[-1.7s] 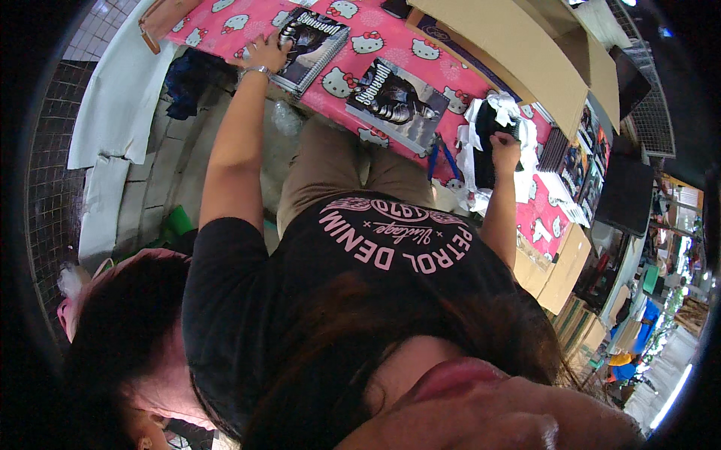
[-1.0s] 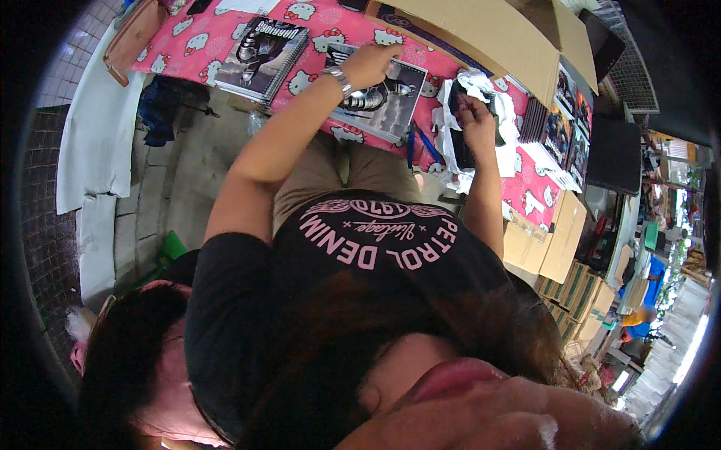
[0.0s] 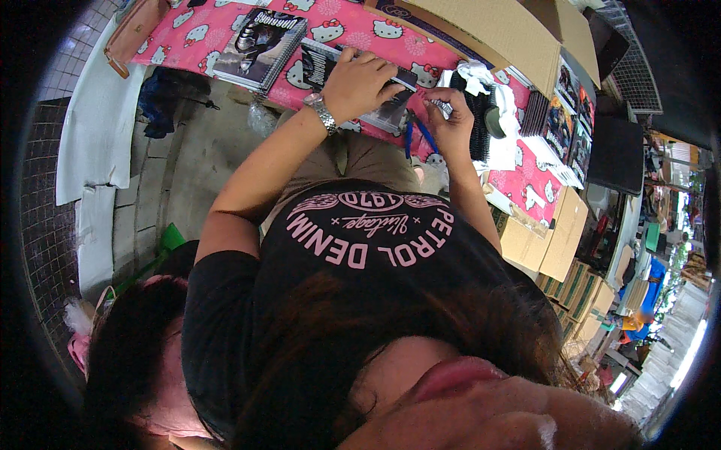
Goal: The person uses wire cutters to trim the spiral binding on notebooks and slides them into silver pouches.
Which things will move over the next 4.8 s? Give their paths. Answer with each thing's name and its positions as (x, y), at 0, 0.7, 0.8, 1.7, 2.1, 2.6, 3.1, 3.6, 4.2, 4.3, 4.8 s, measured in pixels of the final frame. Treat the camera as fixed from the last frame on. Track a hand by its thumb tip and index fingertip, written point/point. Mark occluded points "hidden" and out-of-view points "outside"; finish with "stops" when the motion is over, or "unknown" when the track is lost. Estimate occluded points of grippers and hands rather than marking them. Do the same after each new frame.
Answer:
dark green pad: (496, 121) (496, 121) (496, 121) (425, 95) (416, 96) (427, 97) (400, 79) (381, 63) (394, 63) (450, 64) (497, 129)
Warriors knight notebook: (356, 83) (355, 82) (354, 83) (366, 81) (362, 82) (362, 86) (364, 88) (359, 89) (365, 87) (372, 84) (385, 68)
black spiral coil: (428, 101) (417, 88) (414, 87) (384, 77) (380, 77) (378, 77) (377, 75) (374, 75) (378, 71) (382, 64) (392, 45)
left hand: (399, 89)/(392, 72) (401, 100)/(406, 88) (401, 104)/(405, 90) (397, 109)/(394, 87) (394, 110)/(393, 83) (395, 110)/(389, 79) (378, 94)/(371, 62) (359, 72)/(352, 44) (352, 61)/(345, 46) (351, 56)/(345, 45) (359, 53)/(351, 48)
right hand: (427, 103)/(429, 93) (425, 97)/(424, 87) (452, 90)/(455, 86) (440, 110)/(422, 87) (442, 113)/(416, 89) (429, 110)/(407, 86) (430, 92)/(404, 69) (396, 77)/(377, 54) (407, 69)/(395, 53) (446, 73)/(445, 61) (408, 138)/(427, 119)

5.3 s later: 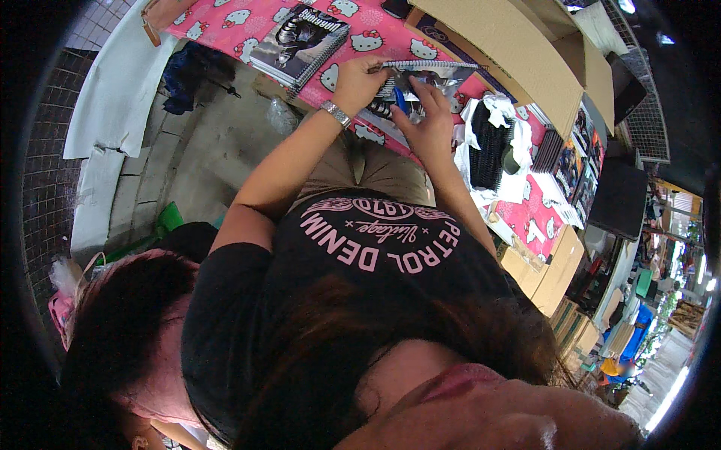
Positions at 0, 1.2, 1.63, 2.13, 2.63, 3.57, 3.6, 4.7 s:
blue-handled wire cutters: (401, 99) (436, 153) stops
dark green pad: (510, 161) (510, 161) (510, 161) (510, 161) (510, 161) (510, 161) (510, 161) (468, 132)
Warriors knight notebook: (422, 83) (299, 41) (307, 38) (298, 43) stops
Warriors knight notebook: (389, 115) (389, 115) (389, 115) (408, 99) (412, 95) (410, 95) (410, 94) (405, 97)
black spiral coil: (428, 65) (322, 57) stops
black spiral coil: hidden hidden hidden (474, 111) (455, 108) (452, 104) (451, 104) (417, 98)
left hand: (388, 72)/(389, 60) (259, 45)/(249, 41) (296, 32)/(292, 24) (411, 80)/(420, 74) (423, 97)/(424, 84) (435, 114)/(445, 102) (435, 115)/(444, 102) (423, 127)/(422, 103)
right hand: (397, 110)/(414, 82) (487, 137)/(498, 136) (510, 129)/(509, 125) (472, 118)/(470, 110) (457, 119)/(458, 106) (449, 117)/(457, 100) (449, 118)/(456, 101) (462, 130)/(445, 116)

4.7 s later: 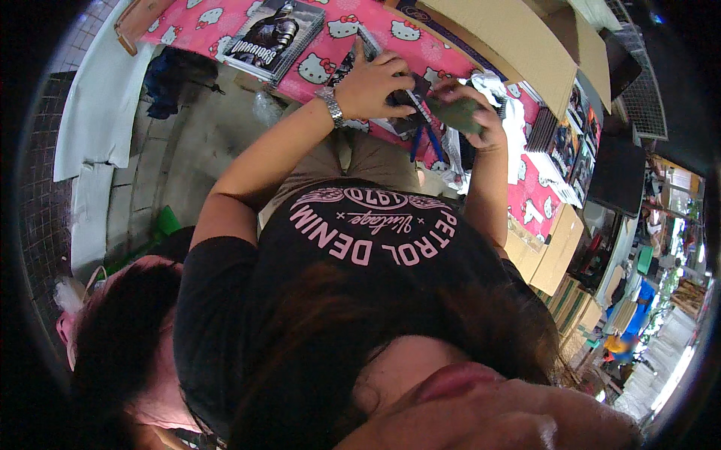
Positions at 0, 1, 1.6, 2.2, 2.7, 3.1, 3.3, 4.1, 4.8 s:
blue-handled wire cutters: (425, 138) (425, 138) (425, 138) (425, 138) (425, 138) (425, 138) (425, 138) (405, 118) (374, 90)
dark green pad: (456, 114) (438, 101) (418, 78) (405, 63) (406, 61) (507, 107) (506, 115) (504, 142) (504, 142)
Warriors knight notebook: (380, 83) (375, 85) (376, 84) (376, 88) (378, 88) (388, 77) (395, 70) (395, 73) (400, 74)
black spiral coil: (400, 81) (395, 77) (396, 75) (396, 72) (398, 74) (402, 50) (403, 50) (406, 51) (408, 56)
left hand: (408, 111)/(406, 86) (408, 110)/(407, 79) (394, 90)/(390, 58) (377, 63)/(374, 41) (376, 61)/(372, 44) (376, 51)/(371, 42) (376, 59)/(371, 44) (376, 62)/(370, 51) (359, 67)/(366, 52)
right hand: (449, 112)/(430, 98) (439, 109)/(422, 90) (423, 84)/(407, 70) (417, 63)/(397, 50) (408, 57)/(389, 47) (496, 104)/(506, 106) (460, 127)/(484, 118) (402, 130)/(413, 98) (376, 105)/(383, 69)

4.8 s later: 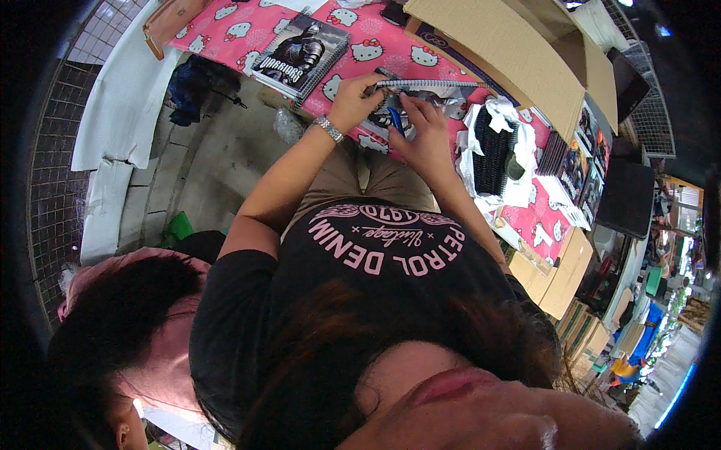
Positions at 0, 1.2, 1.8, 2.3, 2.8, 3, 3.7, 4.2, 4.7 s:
blue-handled wire cutters: (395, 115) (441, 163) stops
Warriors knight notebook: (419, 100) (303, 48) (309, 50) (304, 51) (299, 53) stops
Warriors knight notebook: (388, 120) (388, 120) (388, 120) (388, 120) (399, 116) (404, 109) (428, 101) (422, 103) (400, 106)
black spiral coil: (427, 83) (325, 59) (332, 63) (324, 65) stops
black spiral coil: hidden hidden hidden hidden (507, 131) (491, 125) (456, 120) (453, 124) (451, 125)
left hand: (381, 92)/(388, 78) (292, 45)/(294, 26) (296, 53)/(287, 36) (309, 49)/(302, 32) (420, 104)/(426, 95) (424, 97)/(431, 88) (435, 115)/(432, 102) (436, 122)/(431, 106) (438, 126)/(433, 110)
right hand: (397, 129)/(404, 95) (493, 142)/(503, 137) (486, 144)/(498, 139) (487, 142)/(492, 141) (505, 132)/(502, 127) (490, 129)/(491, 112) (456, 126)/(459, 113) (452, 132)/(460, 120) (451, 135)/(455, 129)

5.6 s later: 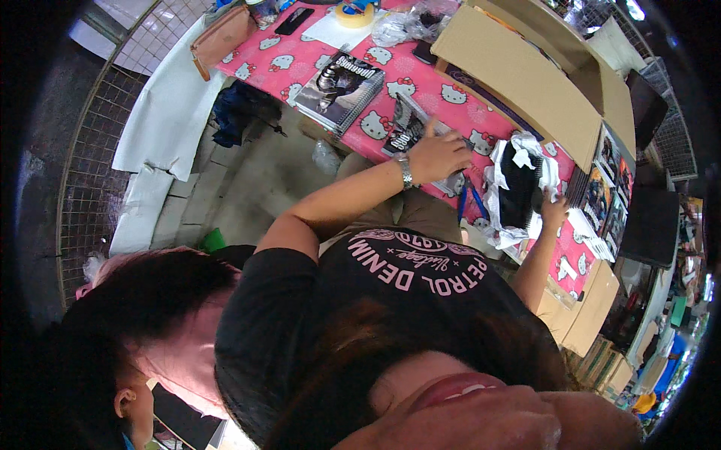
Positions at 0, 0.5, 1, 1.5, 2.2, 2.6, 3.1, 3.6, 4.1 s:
dark green pad: (548, 202) (538, 179) (480, 166) (483, 167) (468, 143) (463, 139) (457, 128) (531, 157) (539, 199)
black spiral coil: hidden hidden (441, 141) (440, 135) (440, 133) (438, 132) (438, 132) (443, 123) (449, 116)
left hand: (465, 169)/(462, 156) (459, 169)/(454, 146) (451, 171)/(450, 149) (449, 168)/(452, 146) (436, 146)/(434, 120) (435, 144)/(430, 119) (419, 123)/(415, 106) (414, 114)/(412, 104) (420, 119)/(421, 105)
right hand: (548, 185)/(560, 191) (531, 181)/(539, 183) (487, 164)/(470, 157) (484, 165)/(469, 157) (464, 148)/(457, 140) (458, 143)/(451, 135) (459, 130)/(441, 120) (514, 152)/(525, 150) (467, 199)/(479, 184)

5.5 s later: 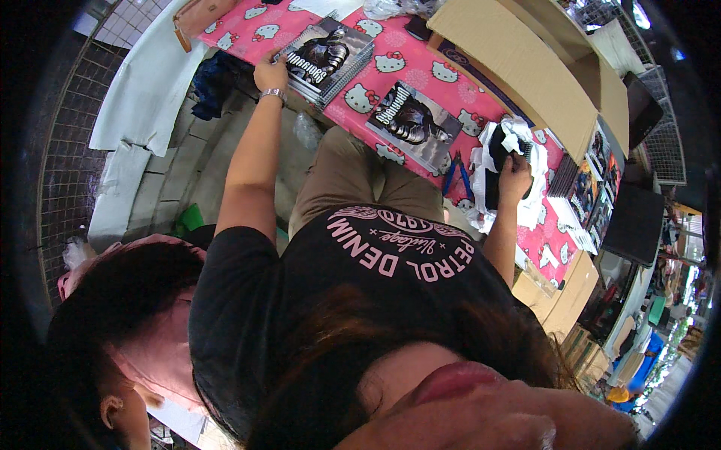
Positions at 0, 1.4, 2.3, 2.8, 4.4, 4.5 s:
dark green pad: (529, 189) (529, 189) (529, 189) (529, 189) (470, 148) (466, 148)
black spiral coil: hidden (477, 129) (468, 156) (461, 148) (435, 135) (436, 134)
left hand: (287, 56)/(279, 50) (446, 117)/(452, 109) (439, 144)/(434, 130) (446, 151)/(454, 139) (432, 152)/(434, 128) (434, 150)/(436, 128)
right hand: (504, 159)/(512, 156) (483, 145)/(484, 135) (465, 158)/(466, 143) (460, 158)/(465, 140) (477, 154)/(460, 139) (485, 165)/(465, 140)

